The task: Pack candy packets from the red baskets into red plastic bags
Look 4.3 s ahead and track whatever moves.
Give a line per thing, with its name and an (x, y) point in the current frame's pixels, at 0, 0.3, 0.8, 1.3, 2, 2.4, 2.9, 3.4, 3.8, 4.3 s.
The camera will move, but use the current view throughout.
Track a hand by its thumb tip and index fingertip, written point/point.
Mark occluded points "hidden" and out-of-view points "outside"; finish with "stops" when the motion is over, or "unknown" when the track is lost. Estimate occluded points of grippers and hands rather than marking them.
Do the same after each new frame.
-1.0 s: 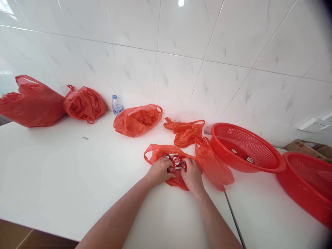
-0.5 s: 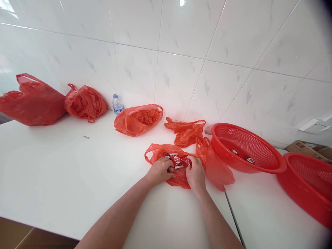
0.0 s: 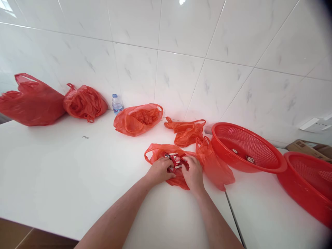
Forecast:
red candy packet with black and white print: (176, 161) (175, 161) (177, 160) (171, 162) (172, 163) (171, 162) (169, 160) (170, 161) stops
red candy packet with white edge: (185, 164) hidden hidden hidden hidden hidden (185, 161) (186, 163) (185, 162) (190, 159)
left hand: (172, 175)/(172, 171) (172, 175)/(172, 171) (175, 168)/(174, 161) (171, 160)/(171, 155) (173, 164)/(173, 156) (170, 161)/(170, 162) (168, 159)/(167, 160) (170, 160)/(169, 161) (170, 160)/(168, 161) (170, 162)/(169, 157)
right hand: (185, 165)/(182, 158) (180, 169)/(177, 157) (186, 165)/(181, 156) (181, 168)/(176, 158) (178, 166)/(177, 167) (181, 166)/(179, 160) (188, 166)/(185, 157) (188, 166)/(185, 158) (185, 165)/(184, 157) (190, 161)/(189, 156)

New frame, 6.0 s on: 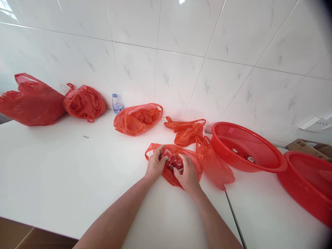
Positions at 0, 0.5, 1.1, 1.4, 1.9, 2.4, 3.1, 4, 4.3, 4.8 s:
red candy packet with black and white print: (168, 156) (167, 154) (172, 160) (173, 163) (173, 162) (174, 163) (175, 166) (174, 166) (175, 166) (172, 164)
left hand: (166, 156)/(165, 146) (165, 155)/(163, 147) (172, 163)/(173, 152) (175, 165)/(176, 163) (174, 164)/(171, 166) (177, 165)/(176, 165) (174, 162)/(171, 167) (171, 159)/(170, 163) (172, 160)/(172, 162) (169, 158)/(169, 161)
right hand: (177, 168)/(179, 154) (184, 165)/(183, 156) (179, 164)/(178, 161) (179, 165)/(178, 164) (175, 167)/(175, 165) (176, 167)/(177, 167) (180, 165)/(180, 171) (181, 165)/(179, 169) stops

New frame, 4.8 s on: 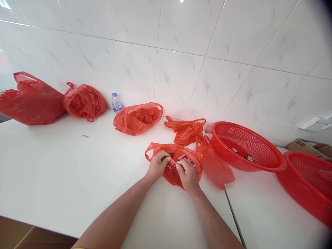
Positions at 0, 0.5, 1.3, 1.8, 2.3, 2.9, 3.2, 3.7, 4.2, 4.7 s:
right hand: (178, 164)/(177, 167) (178, 164)/(179, 169) (180, 163)/(185, 171) (181, 162)/(184, 171) stops

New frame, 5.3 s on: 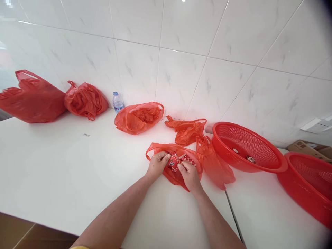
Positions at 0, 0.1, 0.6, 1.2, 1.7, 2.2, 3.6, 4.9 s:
right hand: (179, 164)/(182, 172) (179, 164)/(182, 172) (178, 165)/(177, 167) stops

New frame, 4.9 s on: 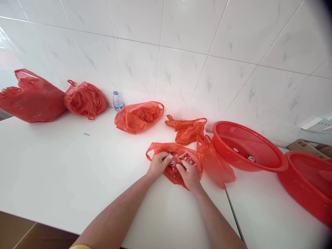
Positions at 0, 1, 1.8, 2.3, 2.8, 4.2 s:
left hand: (172, 156)/(167, 163) (173, 157)/(168, 164) (175, 162)/(172, 164) (178, 165)/(180, 160) (173, 163)/(178, 161) (175, 164)/(176, 166)
right hand: (178, 164)/(177, 167) (179, 163)/(179, 168) (180, 163)/(177, 159) (181, 161)/(179, 159) unknown

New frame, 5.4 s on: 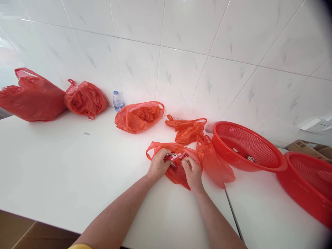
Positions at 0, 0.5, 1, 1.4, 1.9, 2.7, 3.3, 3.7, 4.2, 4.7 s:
red candy packet with black and white print: (175, 157) (175, 159) (176, 159) (174, 158) (166, 150) (167, 152) (168, 154) (169, 154) (169, 155) (175, 159)
left hand: (168, 161)/(172, 157) (165, 160)/(172, 152) (166, 154)/(172, 151) (167, 154)/(170, 151) (159, 148)/(157, 145) (161, 149)/(159, 147) (162, 149)/(161, 148) (163, 149)/(162, 149) (164, 150)/(162, 150) (172, 156)/(170, 150)

